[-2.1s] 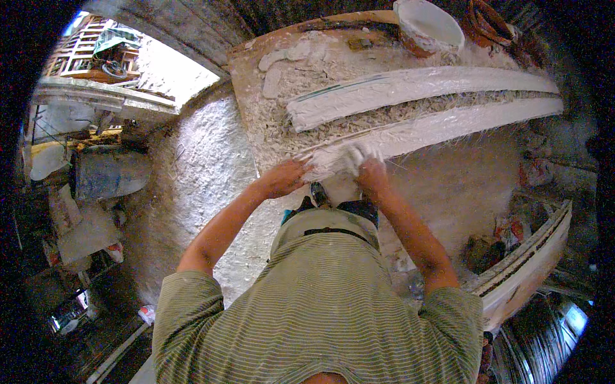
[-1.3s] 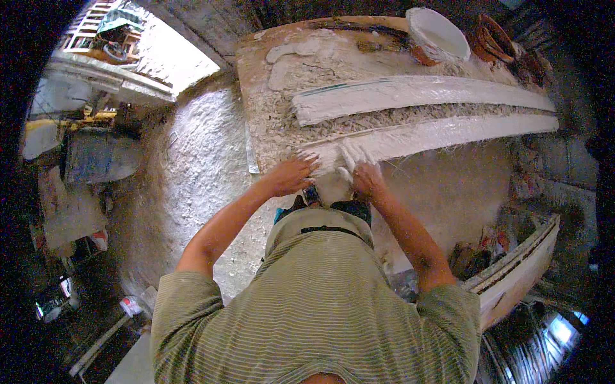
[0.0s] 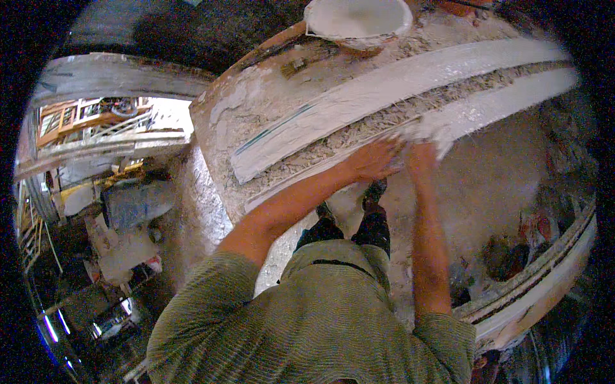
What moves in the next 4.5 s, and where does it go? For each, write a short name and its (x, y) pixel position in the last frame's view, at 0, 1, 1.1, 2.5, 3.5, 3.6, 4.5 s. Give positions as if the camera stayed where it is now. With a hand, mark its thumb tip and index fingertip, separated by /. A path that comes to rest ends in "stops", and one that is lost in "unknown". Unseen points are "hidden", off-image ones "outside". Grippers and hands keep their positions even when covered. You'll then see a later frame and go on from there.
left hand: (399, 172)/(400, 142) (253, 224)/(252, 204) (251, 222)/(249, 203) (271, 222)/(281, 211) (304, 200)/(315, 184) (299, 204)/(308, 186) (297, 210)/(309, 197)
right hand: (419, 143)/(426, 144) (263, 226)/(264, 206) (259, 229)/(259, 209) (317, 192)/(332, 187) (334, 181)/(348, 173) (329, 193)/(342, 181) (312, 203)/(325, 196)

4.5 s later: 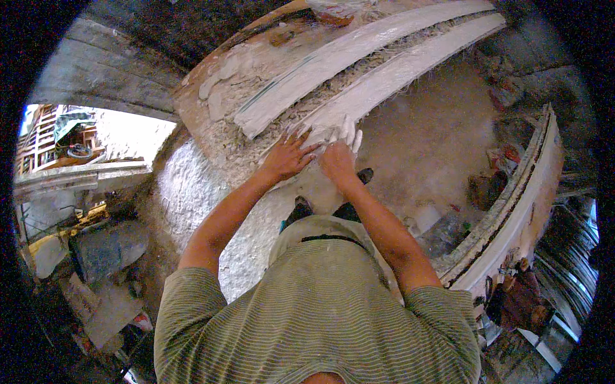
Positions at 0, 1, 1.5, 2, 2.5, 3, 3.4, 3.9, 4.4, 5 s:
left hand: (313, 159)/(321, 143) (374, 111)/(380, 98) (375, 113)/(378, 98) (391, 92)/(391, 77) (293, 174)/(284, 150) (304, 166)/(301, 140) (343, 134)/(342, 111) (397, 93)/(394, 75) (432, 73)/(424, 59) (365, 129)/(359, 109)
right hand: (324, 149)/(334, 141) (391, 94)/(394, 94) (385, 97)/(392, 91) (405, 78)/(411, 73) (309, 149)/(321, 122) (310, 132)/(321, 124) (366, 85)/(371, 86) (432, 54)/(431, 55) (429, 64)/(431, 59) (382, 90)/(384, 73)

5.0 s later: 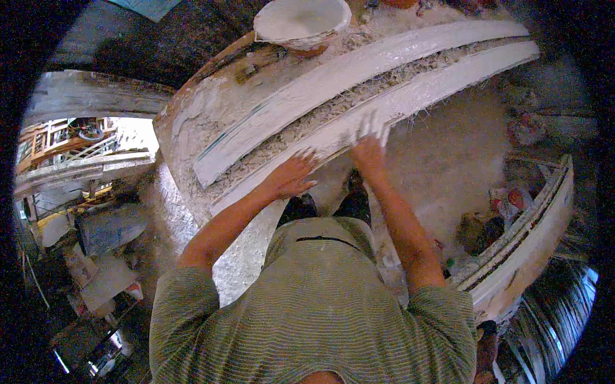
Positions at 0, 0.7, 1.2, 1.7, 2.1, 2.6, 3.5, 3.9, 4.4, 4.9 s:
left hand: (315, 184)/(316, 159) (347, 152)/(356, 139) (386, 128)/(389, 111) (353, 149)/(351, 124) (295, 181)/(288, 155) (276, 203)/(282, 187) (423, 107)/(430, 95) (422, 110)/(426, 95) (470, 85)/(473, 75) (456, 97)/(456, 88)
right hand: (348, 138)/(354, 117) (368, 126)/(377, 128) (429, 96)/(432, 89) (419, 121)/(423, 108) (364, 131)/(378, 109) (352, 140)/(360, 116) (428, 86)/(429, 91) (436, 91)/(439, 96) (471, 74)/(471, 77) (466, 84)/(471, 79)

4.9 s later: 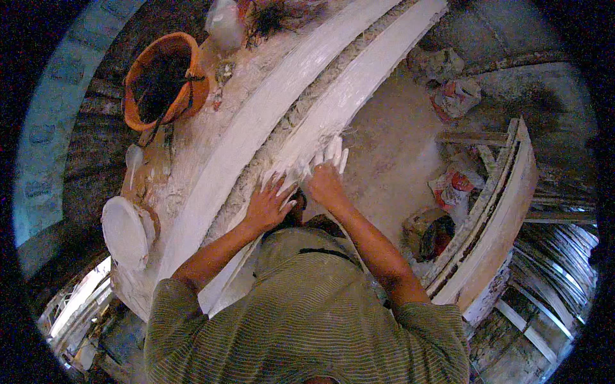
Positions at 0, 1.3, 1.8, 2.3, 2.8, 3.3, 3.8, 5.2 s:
left hand: (292, 204)/(294, 183) (368, 99)/(360, 79) (279, 221)/(266, 202) (232, 276)/(215, 261) (244, 262)/(233, 240) (270, 246)/(261, 224) (245, 255)/(224, 240) (240, 249)/(218, 238)
right hand: (306, 167)/(318, 148) (379, 67)/(381, 66) (282, 192)/(287, 166) (242, 258)/(247, 244) (275, 186)/(285, 177) (246, 213)/(245, 198) (225, 169)/(232, 154) (252, 196)/(244, 192)

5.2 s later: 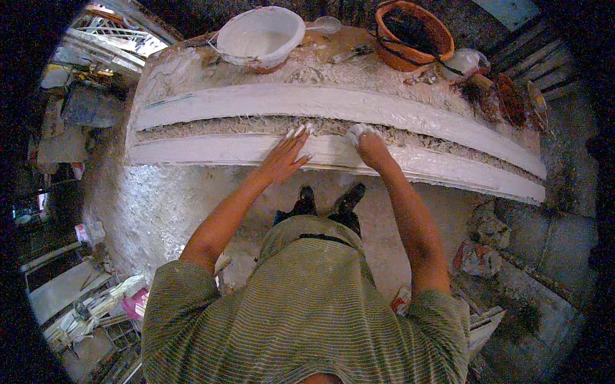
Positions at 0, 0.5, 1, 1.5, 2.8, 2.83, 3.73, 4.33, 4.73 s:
thin plaster-coated fiber strands: (357, 133) (357, 167) hidden hidden hidden hidden hidden hidden hidden
left hand: (307, 158)/(307, 132) (313, 138)/(322, 126) (304, 151)/(305, 143) (275, 158)/(281, 144) (324, 171)/(338, 150) (326, 171)/(341, 150) (376, 177)/(388, 160) (429, 193)/(438, 178) (326, 181)/(343, 164)
right hand: (355, 145)/(353, 136) (354, 174)/(353, 160) (339, 169)/(345, 151) (331, 176)/(333, 158) (373, 164)/(384, 167) (368, 165)/(379, 167) (387, 169)/(391, 170) (482, 182)/(483, 186) (400, 169)/(408, 170)

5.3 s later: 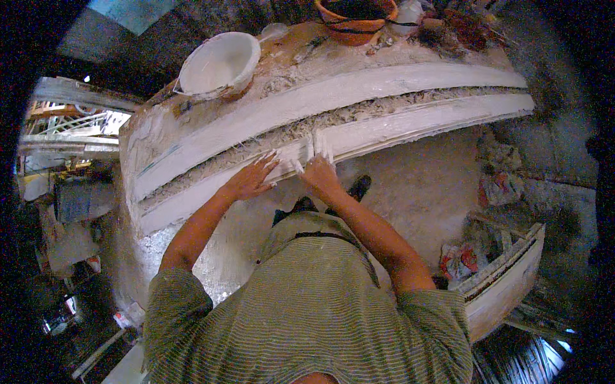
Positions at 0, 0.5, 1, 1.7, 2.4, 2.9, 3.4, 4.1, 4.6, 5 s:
left hand: (274, 185)/(278, 160) (300, 180)/(311, 166) (291, 182)/(303, 168) (377, 149)/(382, 133) (340, 161)/(344, 134) (380, 151)/(388, 132) (433, 134)/(434, 117) (491, 129)/(489, 114) (392, 158)/(393, 139) (364, 156)/(366, 134)
right hand: (301, 168)/(308, 155) (380, 133)/(385, 126) (327, 165)/(343, 154) (397, 124)/(405, 119) (407, 141)/(407, 127) (404, 121)/(407, 124) (470, 113)/(469, 111) (490, 113)/(492, 113) (421, 134)/(426, 130) (399, 129)/(403, 131)

